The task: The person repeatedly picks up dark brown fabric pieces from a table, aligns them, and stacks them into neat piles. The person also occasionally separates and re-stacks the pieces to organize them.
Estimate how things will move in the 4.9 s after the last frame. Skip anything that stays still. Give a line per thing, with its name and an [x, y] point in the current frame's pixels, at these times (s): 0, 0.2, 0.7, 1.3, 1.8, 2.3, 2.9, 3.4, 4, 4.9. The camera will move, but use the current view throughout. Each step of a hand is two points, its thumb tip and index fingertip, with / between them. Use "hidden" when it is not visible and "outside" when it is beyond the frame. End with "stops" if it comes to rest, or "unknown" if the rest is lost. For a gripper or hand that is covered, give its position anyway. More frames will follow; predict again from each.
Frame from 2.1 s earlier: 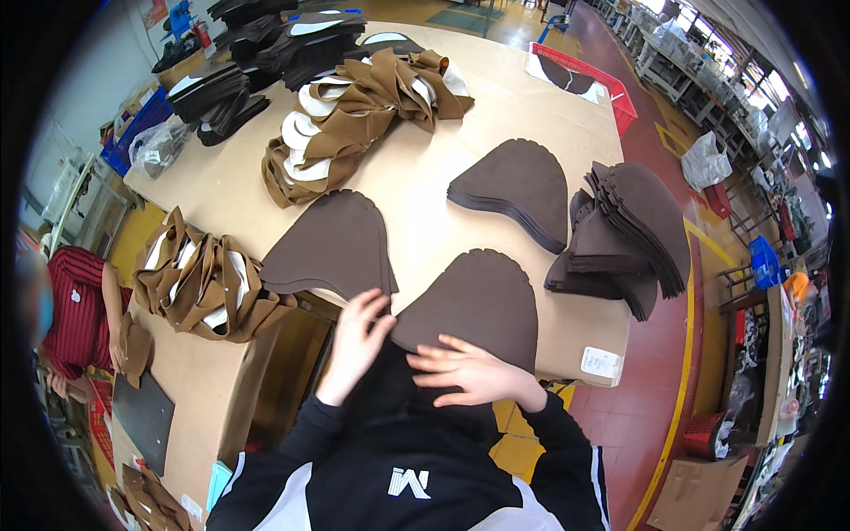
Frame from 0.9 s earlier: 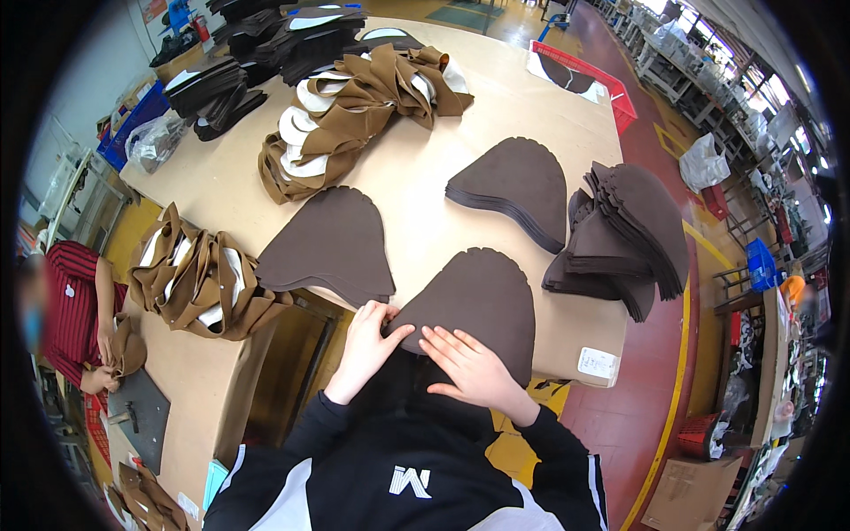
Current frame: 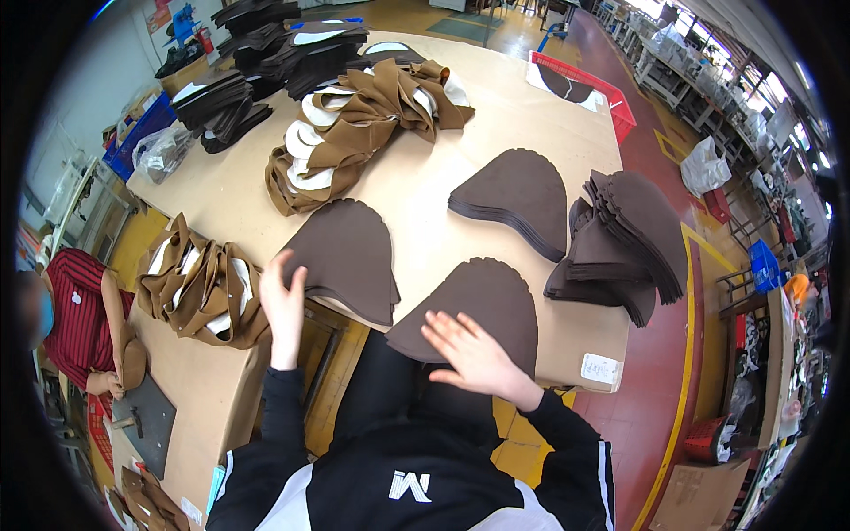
dark brown fabric piece: [478, 311] [478, 311] [365, 254] [337, 245] [337, 245] hidden hidden hidden hidden hidden
dark brown fabric piece: hidden hidden [467, 327] [476, 312] [398, 308] [343, 254] [343, 254] hidden hidden hidden
dark brown fabric piece: hidden hidden hidden hidden hidden [467, 309] [474, 313] [340, 246] hidden hidden
dark brown fabric piece: hidden hidden hidden hidden hidden hidden hidden [473, 323] [383, 262] [343, 258]
left hand: [299, 268]/[291, 258] [401, 329]/[392, 306] [308, 262]/[304, 246] [418, 340]/[404, 320] [330, 268]/[328, 260] [348, 285]/[339, 269] [397, 316]/[399, 300] [376, 301]/[371, 284] [315, 268]/[313, 252] [424, 345]/[411, 325]
right hand: [430, 376]/[428, 327] [439, 410]/[422, 379] [465, 313]/[477, 270] [470, 385]/[455, 363] [444, 332]/[445, 286] [465, 368]/[449, 342] [438, 412]/[417, 383] [448, 337]/[449, 289] [472, 282]/[479, 246] [448, 349]/[456, 298]

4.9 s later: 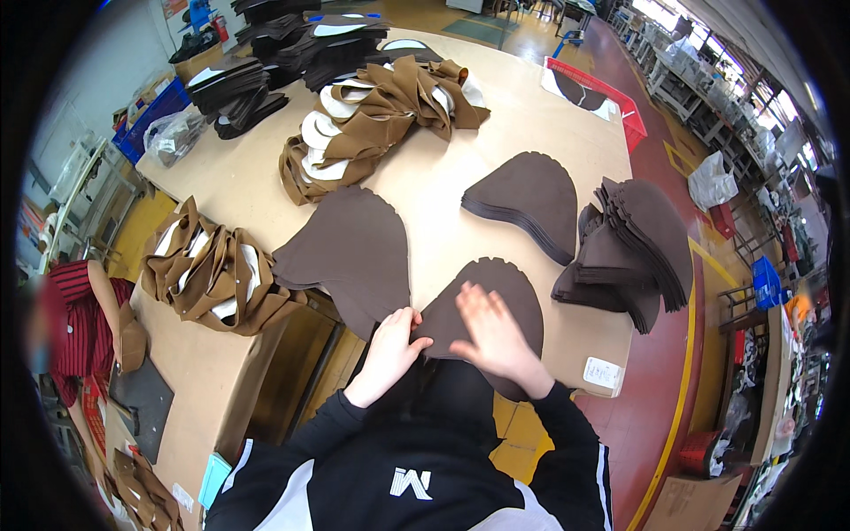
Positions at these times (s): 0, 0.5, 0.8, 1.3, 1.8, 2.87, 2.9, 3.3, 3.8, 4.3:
stack of dark brown fabric pieces: [348, 250] [348, 250] [348, 250] [348, 250] [348, 250] [351, 249] [351, 245] [366, 229] [363, 201] [365, 213]
dark brown fabric piece: [486, 316] [397, 250] [354, 245] [354, 245] hidden hidden hidden hidden hidden hidden
dark brown fabric piece: hidden [484, 323] [484, 323] [478, 319] [391, 267] hidden hidden hidden hidden hidden
left hand: [429, 340]/[417, 320] [326, 259]/[338, 252] [338, 279]/[336, 263] [428, 349]/[415, 326] [332, 250]/[328, 246] [325, 243]/[323, 227] [325, 238]/[323, 220] [353, 242]/[336, 192] [345, 230]/[323, 178] [343, 243]/[328, 186]
right hand: [453, 346]/[464, 295] [485, 315]/[482, 278] [438, 352]/[442, 301] [505, 338]/[502, 320] [487, 330]/[488, 297] [397, 255]/[405, 237] [398, 248]/[408, 227] [400, 243]/[420, 196] [398, 227]/[434, 178] [398, 237]/[422, 197]

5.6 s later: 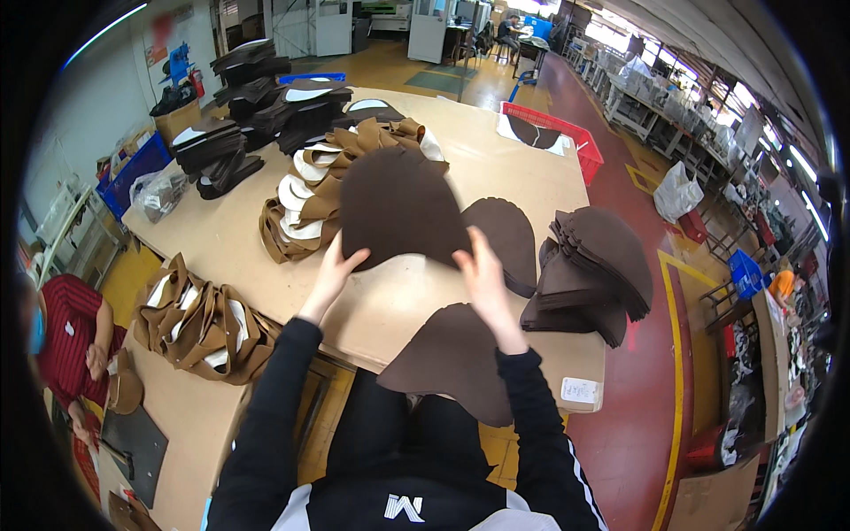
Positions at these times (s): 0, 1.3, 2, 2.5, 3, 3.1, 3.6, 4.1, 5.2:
stack of dark brown fabric pieces: [398, 210] [486, 232] stops
stack of dark brown fabric pieces: [452, 358] [452, 365] [456, 345] [467, 316] [465, 329] [467, 331] [465, 340] [466, 350] [451, 343]
left hand: [367, 251]/[356, 221] [414, 384]/[398, 357] [406, 378]/[391, 333] [437, 350]/[422, 302] [445, 356]/[440, 287] [454, 353]/[439, 285] [438, 305]/[456, 296] [437, 359]/[443, 311] [396, 351]/[399, 335]
right hand: [458, 252]/[469, 229] [481, 384]/[501, 363] [493, 372]/[515, 334] [481, 356]/[514, 324] [474, 358]/[522, 315] [472, 356]/[525, 313] [474, 364]/[509, 329] [493, 373]/[511, 356] [488, 374]/[499, 356]

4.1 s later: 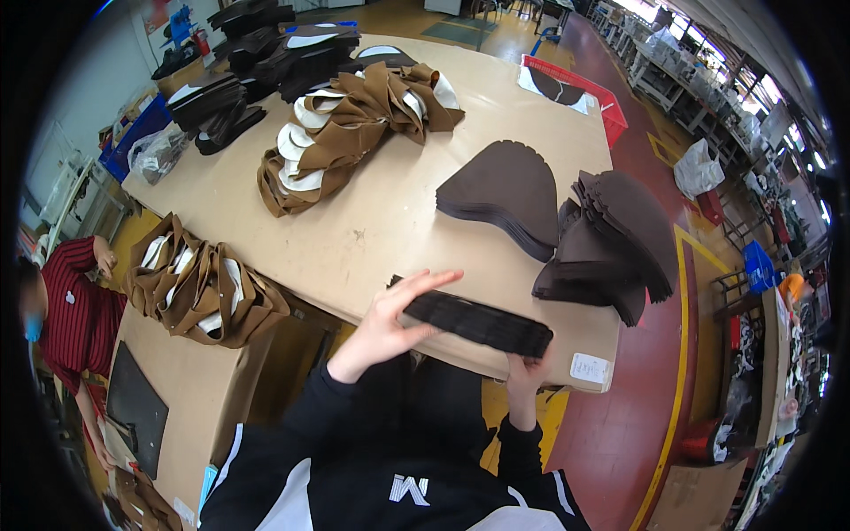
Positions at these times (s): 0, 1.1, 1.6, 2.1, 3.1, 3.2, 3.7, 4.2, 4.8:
stack of dark brown fabric pieces: [475, 320] [458, 307] [459, 313] [468, 311] [474, 318] [473, 322] [464, 321] stops
left hand: [442, 326]/[452, 274] [400, 312]/[403, 294] [400, 312]/[406, 293] [405, 315]/[409, 294] [429, 314]/[426, 280] [426, 307]/[434, 281] [481, 508]/[499, 510] [459, 403]/[461, 410] outside
right hand: [502, 343]/[522, 326] [497, 343]/[509, 323] [498, 364]/[497, 349] [503, 364]/[514, 362] [527, 338]/[535, 321] [534, 342]/[547, 319] [484, 327]/[469, 279] [488, 328]/[469, 279] [491, 357]/[466, 305]

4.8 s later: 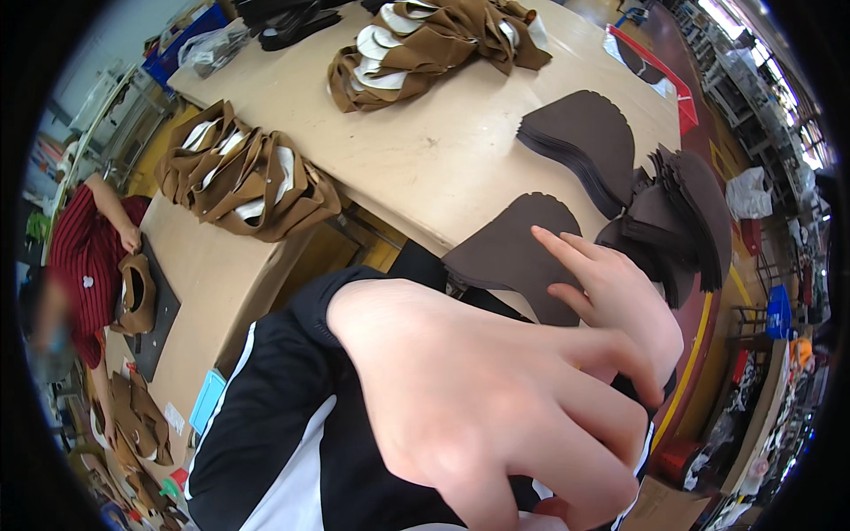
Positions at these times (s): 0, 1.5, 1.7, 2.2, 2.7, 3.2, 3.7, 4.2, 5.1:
dark brown fabric piece: hidden hidden hidden hidden [513, 247] [518, 251] [445, 176] [417, 159] hidden
dark brown fabric piece: hidden hidden hidden hidden hidden hidden [522, 257] [521, 251] [411, 159]
left hand: outside/[498, 511] [448, 474]/[460, 499] [438, 478]/[448, 512] [489, 431]/[473, 502] [457, 270]/[464, 243] [466, 273]/[460, 243] [372, 175]/[375, 164] [458, 269]/[451, 244] [373, 199]/[374, 187]
right hand: [556, 287]/[543, 226] [460, 320]/[445, 263] [502, 194]/[480, 156] [507, 222]/[499, 197] [524, 268]/[533, 232] [552, 215]/[553, 193] [588, 253]/[591, 233] [550, 219]/[547, 197] [488, 264]/[477, 238]

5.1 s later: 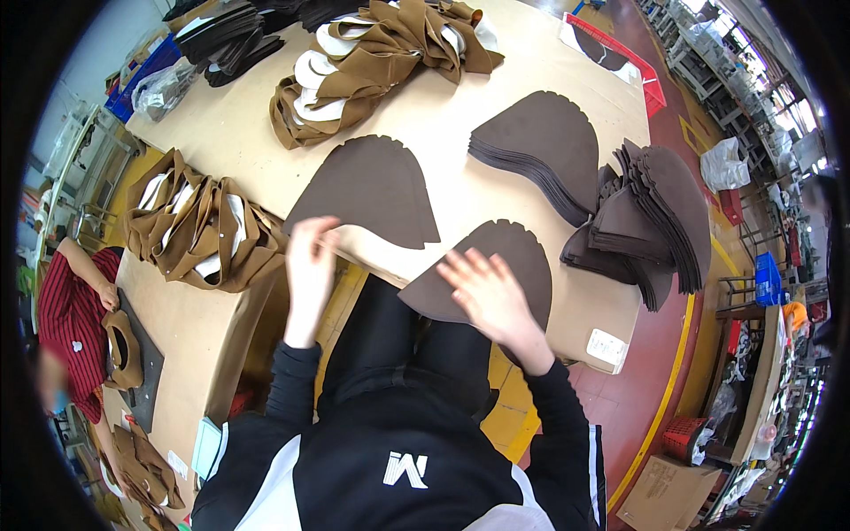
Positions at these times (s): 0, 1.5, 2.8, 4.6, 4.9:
dark brown fabric piece: hidden [483, 282] [363, 186] hidden hidden
dark brown fabric piece: hidden hidden hidden [446, 260] [371, 184]
left hand: [334, 236]/[334, 222] [417, 270]/[431, 253] [417, 295]/[412, 274] [378, 252]/[381, 242] [305, 205]/[289, 183]
right hand: [458, 291]/[444, 265] [524, 259]/[524, 230] [494, 266]/[488, 240] [443, 366]/[441, 315] [479, 286]/[498, 244]

